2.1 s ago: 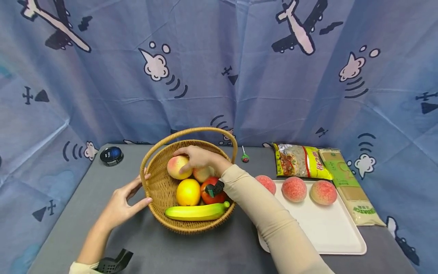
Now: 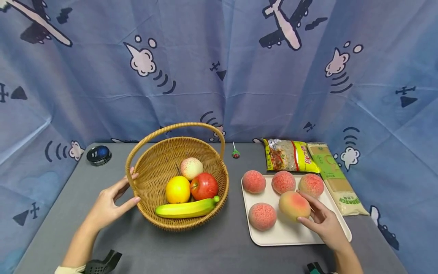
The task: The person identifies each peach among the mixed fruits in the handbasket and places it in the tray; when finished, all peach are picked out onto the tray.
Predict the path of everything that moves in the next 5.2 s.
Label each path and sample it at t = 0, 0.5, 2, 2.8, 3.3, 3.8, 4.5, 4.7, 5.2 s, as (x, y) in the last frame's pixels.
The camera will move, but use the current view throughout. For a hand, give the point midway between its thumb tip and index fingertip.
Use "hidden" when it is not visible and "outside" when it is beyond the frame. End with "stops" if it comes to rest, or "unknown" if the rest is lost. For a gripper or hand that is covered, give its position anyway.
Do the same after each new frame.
speckled pink-cream peach: (192, 168) (192, 168) (192, 168) (192, 168) (192, 168) (192, 168) (190, 168) (188, 168) (181, 158)
right hand: (305, 203) (306, 210) (277, 192) (207, 162) (187, 150) (188, 156) (193, 166) (192, 165) (186, 155)

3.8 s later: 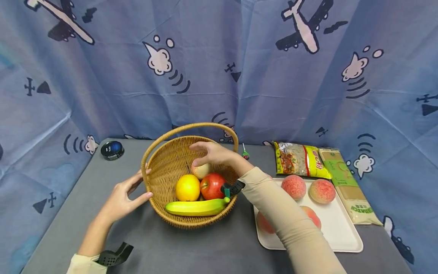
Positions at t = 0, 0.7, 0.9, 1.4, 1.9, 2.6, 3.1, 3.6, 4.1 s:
speckled pink-cream peach: (201, 169) (201, 168) (199, 167) (193, 157) (193, 154) (204, 159) (254, 176) (318, 191) (337, 216)
right hand: (200, 155) (203, 166) (202, 165) (197, 155) (198, 152) (210, 158) (261, 174) (323, 190) (341, 210)

